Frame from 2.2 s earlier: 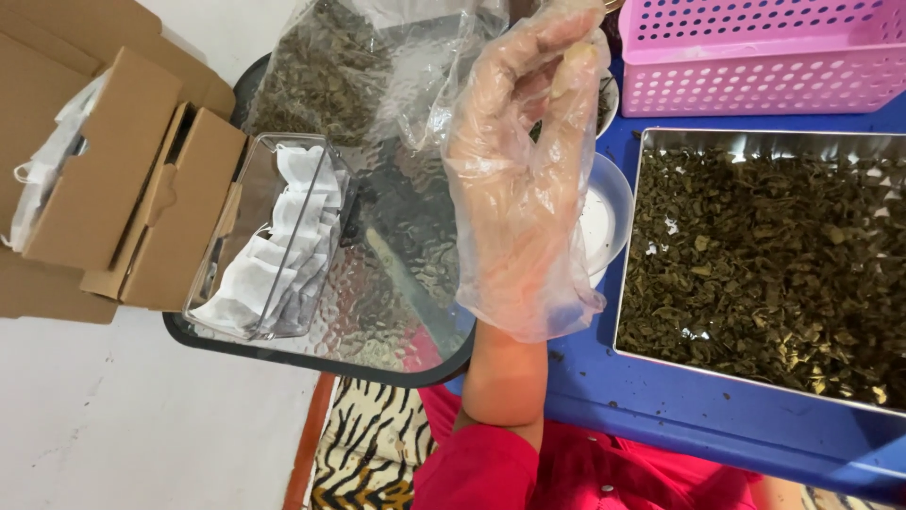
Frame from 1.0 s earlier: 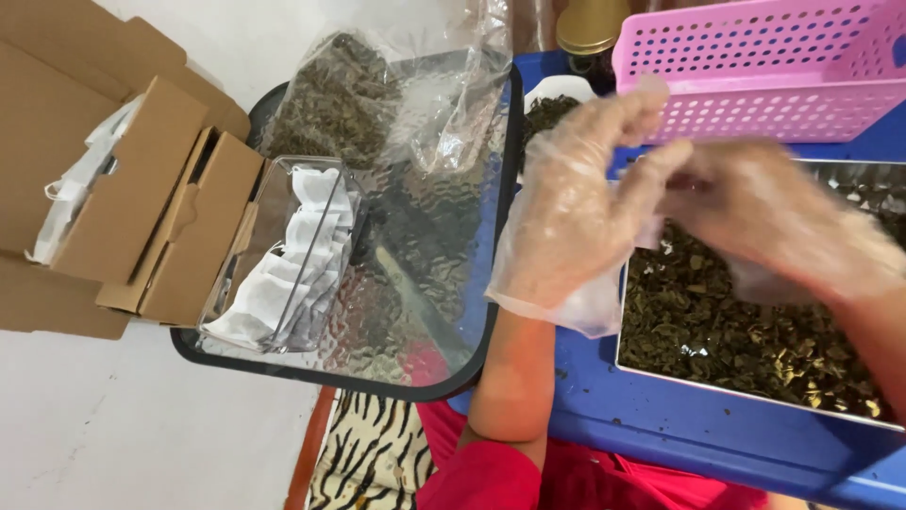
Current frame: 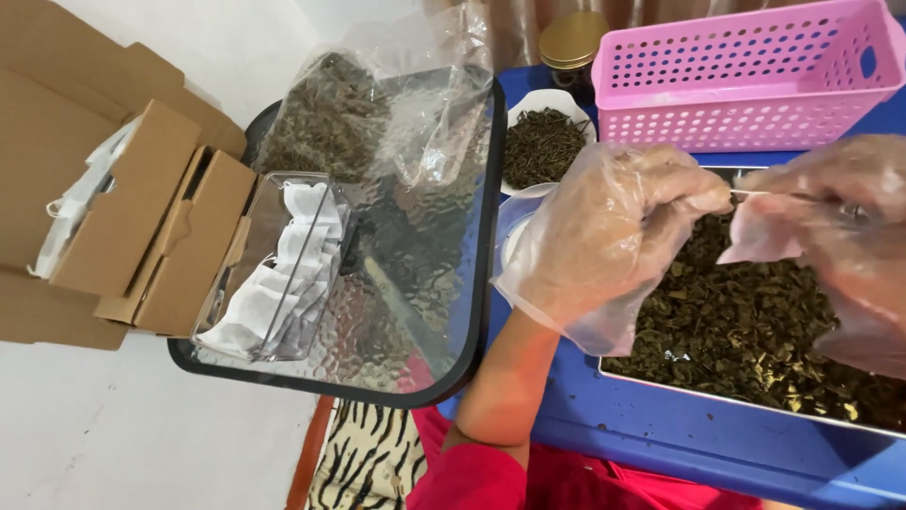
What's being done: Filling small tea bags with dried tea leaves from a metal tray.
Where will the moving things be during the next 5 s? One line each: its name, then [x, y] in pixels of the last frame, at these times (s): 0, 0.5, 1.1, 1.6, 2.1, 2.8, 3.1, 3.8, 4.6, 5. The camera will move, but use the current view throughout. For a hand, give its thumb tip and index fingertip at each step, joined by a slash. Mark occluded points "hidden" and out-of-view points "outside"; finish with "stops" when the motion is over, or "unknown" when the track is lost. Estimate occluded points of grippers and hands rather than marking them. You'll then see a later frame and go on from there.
small white drawstring tea bag: [757, 234] [752, 240] [641, 280] [242, 209] [286, 225] hidden hidden hidden hidden hidden
small white drawstring tea bag: hidden hidden hidden hidden hidden hidden hidden hidden [717, 37] [727, 135]
left hand: [702, 192]/[723, 206] [717, 198]/[722, 210] [600, 273]/[609, 267] [200, 224]/[201, 233] [258, 234]/[265, 233] [221, 224]/[249, 230] [480, 245]/[475, 207] [579, 95]/[599, 71] [590, 93]/[616, 82] [711, 159]/[692, 88]
right hand: [754, 254]/[744, 209] [782, 294]/[780, 179] [743, 211]/[742, 211] [740, 192]/[729, 187] [735, 209]/[718, 202] [756, 202]/[738, 192] unknown

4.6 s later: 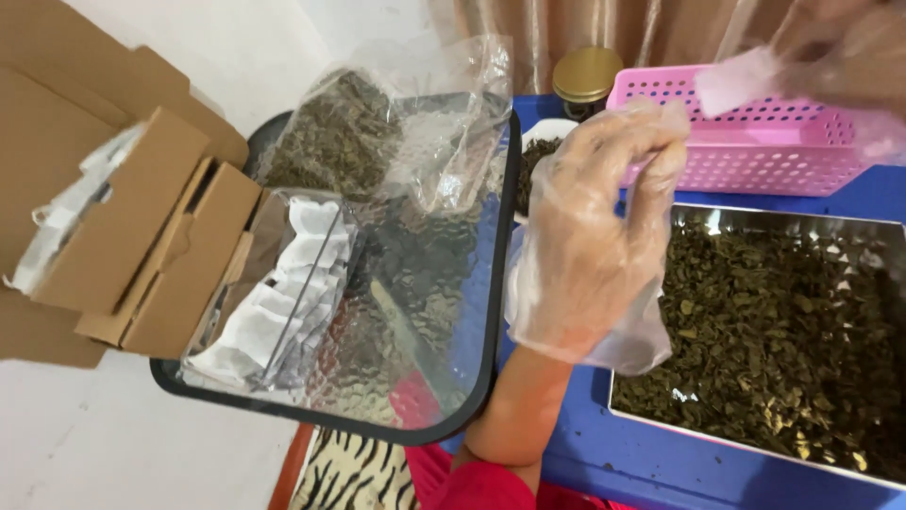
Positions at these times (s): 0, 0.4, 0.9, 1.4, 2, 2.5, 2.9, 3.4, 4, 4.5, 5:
small white drawstring tea bag: [736, 82] [764, 185] [764, 259] [778, 250] [829, 189] [842, 185] [827, 199] [797, 217] [806, 253] [797, 245] [791, 219]
left hand: [669, 147]/[687, 135] [767, 215]/[743, 140] [769, 241]/[778, 237] [787, 229]/[779, 236] [833, 250]/[847, 223] [844, 241]/[836, 244] [835, 243]/[821, 253] [804, 263]/[778, 260] [816, 316]/[824, 188] [776, 261]/[792, 223] [803, 247]/[773, 229]
right hand: [773, 83]/[774, 78] [813, 196]/[827, 203] [773, 286]/[806, 185] [832, 252]/[823, 227] [883, 235]/[888, 232] [842, 243]/[855, 227] [864, 240]/[860, 224] [820, 264]/[804, 237] [816, 254]/[833, 300] [865, 227]/[866, 240] [760, 315]/[754, 271]

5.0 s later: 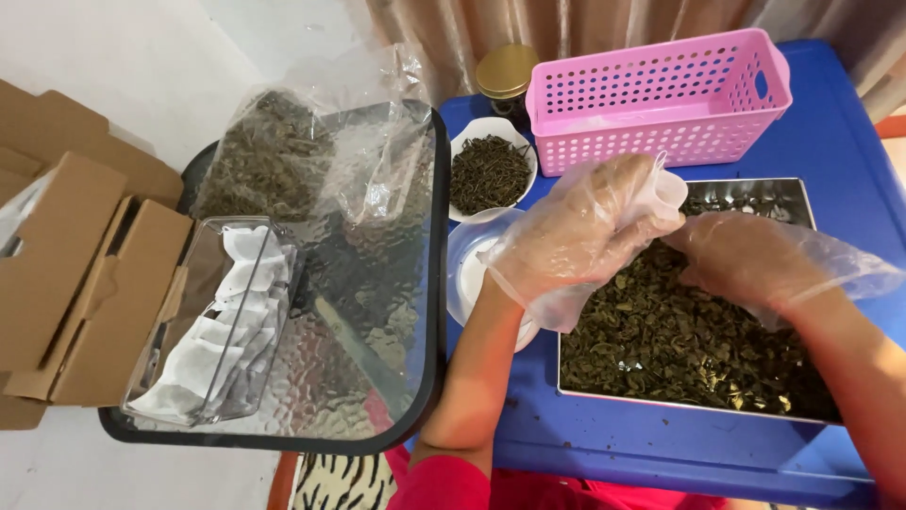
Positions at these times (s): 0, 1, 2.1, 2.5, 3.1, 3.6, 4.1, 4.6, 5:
small white drawstring tea bag: [664, 194] [670, 212] [685, 238] [687, 230] [688, 230] [697, 234] [687, 206] [684, 215] [692, 211]
pinch of dried tea leaves: hidden hidden [710, 215] [708, 215] [702, 214] [707, 210] [691, 190] hidden hidden
left hand: [675, 218]/[653, 205] [675, 234]/[644, 215] [672, 251]/[672, 236] [672, 245]/[679, 218] [669, 231]/[672, 231] [702, 238]/[697, 223] [679, 223]/[690, 201] [677, 237]/[707, 197] [718, 237]/[704, 196]
right hand: [685, 284]/[676, 243] [688, 302]/[697, 288] [719, 236]/[714, 208] [716, 230]/[719, 210] [717, 219]/[709, 204] [709, 214]/[721, 184] [683, 246]/[703, 195] [691, 252]/[698, 214] [747, 187]/[740, 187]

